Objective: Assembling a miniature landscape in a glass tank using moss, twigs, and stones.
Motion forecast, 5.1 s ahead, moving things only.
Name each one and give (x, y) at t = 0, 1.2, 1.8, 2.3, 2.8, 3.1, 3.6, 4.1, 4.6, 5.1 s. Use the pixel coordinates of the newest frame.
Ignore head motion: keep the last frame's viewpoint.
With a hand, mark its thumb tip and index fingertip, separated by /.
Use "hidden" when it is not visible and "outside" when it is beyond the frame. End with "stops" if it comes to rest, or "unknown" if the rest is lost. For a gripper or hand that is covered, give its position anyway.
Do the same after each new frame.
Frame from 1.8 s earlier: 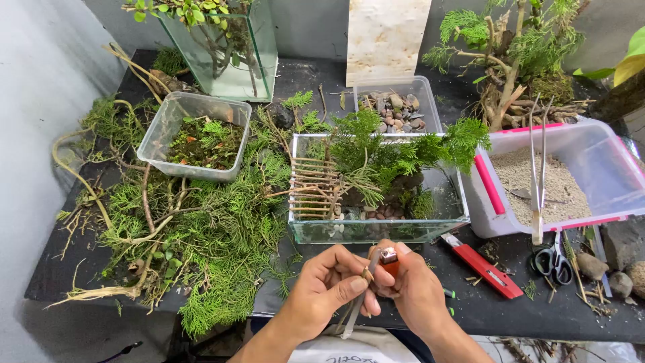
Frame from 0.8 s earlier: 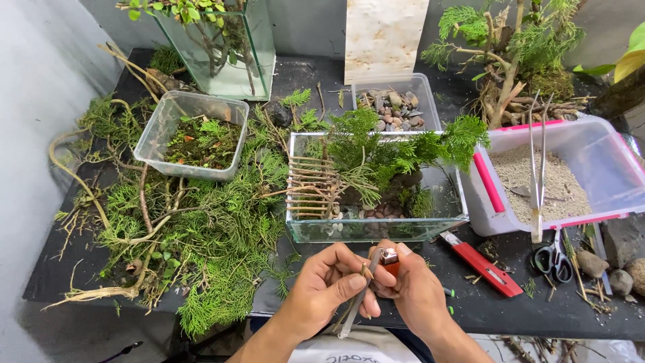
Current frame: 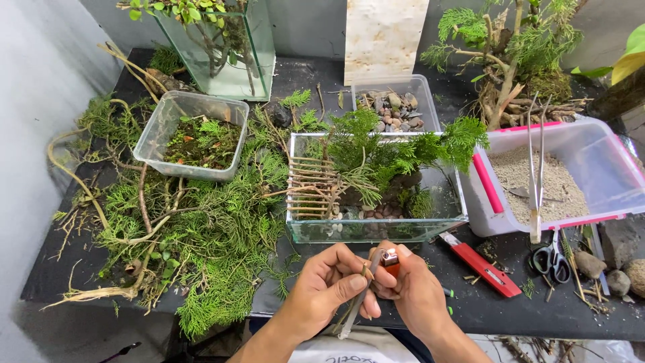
orange lighter: (390, 264) (443, 268) (447, 261) stops
translucent glue stick: (360, 295) (360, 294) (372, 296) (394, 284) (481, 216) (386, 97) (325, 123) stops
thin curved twig: (350, 302) (349, 301) (365, 302) (382, 301) (321, 285) (256, 213) (250, 158) stops
left hand: (362, 281)/(359, 278) (362, 278)/(359, 277) (373, 289)/(371, 282) (378, 306)/(378, 298) (322, 290)/(323, 283) (255, 219)/(255, 213) (262, 157)/(263, 153) stops
right hand: (395, 247)/(393, 276) (429, 264)/(433, 262) (404, 279)/(390, 273) (402, 283)/(400, 277) (488, 209)/(485, 195) (375, 108)/(367, 94) (339, 119)/(337, 120) (343, 125)/(347, 126) (350, 128)/(341, 128) (351, 120)/(337, 126)

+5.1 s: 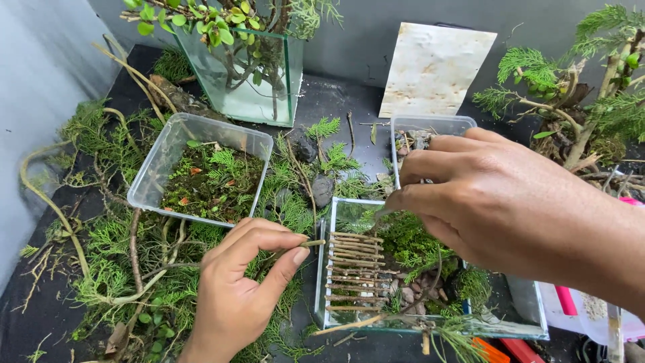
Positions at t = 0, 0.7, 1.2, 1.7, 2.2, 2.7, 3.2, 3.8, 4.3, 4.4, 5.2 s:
translucent glue stick: (383, 213) (382, 210) (385, 206) (477, 121) (426, 209) (408, 210) (406, 204) (405, 200) (398, 229) (403, 190) (452, 146)
thin curved twig: (287, 249) (289, 249) (288, 249) (293, 240) (321, 219) (329, 213) (331, 214) (329, 221) (338, 210) (334, 218) (358, 226)
left hand: (303, 250)/(302, 244) (304, 252)/(303, 246) (303, 252)/(300, 244) (305, 245)/(304, 236) (327, 230)/(330, 219) (332, 223)/(334, 212) (333, 226)/(333, 214) (335, 231)/(334, 221) (333, 223)/(332, 213) (338, 225)/(335, 217) (351, 229)/(349, 223)
right hand: (418, 210)/(397, 213) (416, 209)/(396, 211) (415, 201)/(403, 203) (473, 120)/(456, 105) (428, 216)/(401, 203) (407, 218)/(384, 204) (405, 212)/(385, 200) (405, 209)/(380, 191) (415, 245)/(377, 235) (418, 209)/(392, 192) (466, 165)/(448, 149)

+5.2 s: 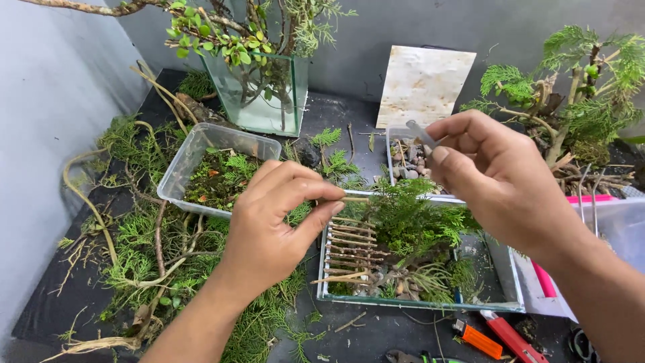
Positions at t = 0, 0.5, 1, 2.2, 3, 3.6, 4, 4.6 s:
translucent glue stick: (425, 138) (399, 160) (406, 149) (550, 183) (555, 224) (560, 228) stops
thin curved twig: (348, 199) (361, 194) (348, 162) (335, 155) stops
left hand: (342, 202)/(340, 196) (358, 199)/(357, 192) (341, 175)/(338, 157) (361, 190)/(364, 189) stops
right hand: (437, 152)/(424, 141) (374, 192)/(376, 199) (375, 179)/(373, 186) (512, 192)/(491, 184) (527, 233)/(501, 219) (534, 239)/(505, 219) (538, 242)/(509, 224) (540, 241)/(510, 224)

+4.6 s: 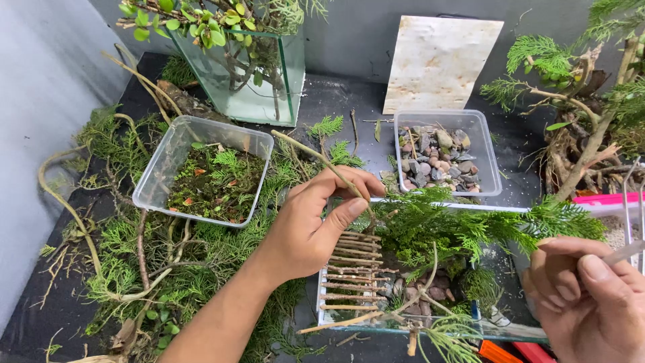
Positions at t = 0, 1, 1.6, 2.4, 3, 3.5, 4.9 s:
translucent glue stick: (620, 254) (622, 252) (622, 252) (623, 251) (626, 250) (627, 251) (443, 213)
thin curved twig: (330, 164) (326, 174) (326, 177) (326, 177) (328, 171) (327, 175) (329, 170)
right hand: (587, 266)/(546, 241) (586, 264)/(548, 238) (581, 262)/(546, 235) (584, 261)/(547, 234) (585, 260)/(548, 233) (586, 261)/(552, 238) (426, 240)/(405, 226)

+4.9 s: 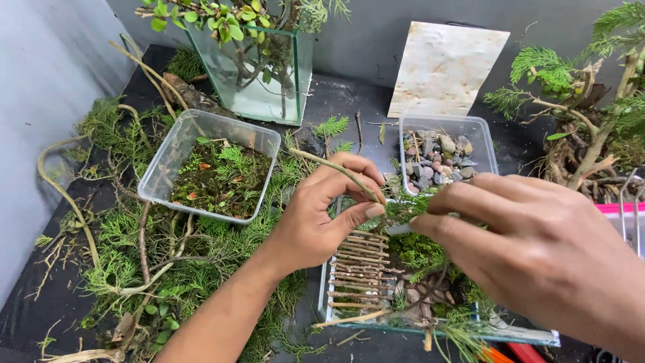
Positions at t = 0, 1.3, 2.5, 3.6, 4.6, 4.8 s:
translucent glue stick: (453, 215) hidden hidden hidden (441, 212) (496, 205)
right hand: (436, 241)/(416, 226) (425, 247)/(430, 238) (401, 222)/(421, 235) (435, 247)/(430, 237) (471, 219)/(463, 213) (529, 209)/(508, 209)

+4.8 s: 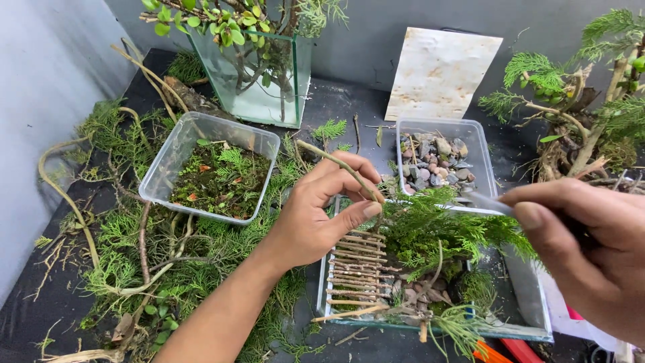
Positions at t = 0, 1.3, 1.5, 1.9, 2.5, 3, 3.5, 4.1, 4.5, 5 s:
translucent glue stick: (490, 204) (569, 268) (566, 269) (561, 264) stops
right hand: (521, 207)/(501, 208) (584, 267)/(553, 258) (582, 267)/(552, 257) (579, 269)/(548, 259) (574, 270)/(548, 260) stops

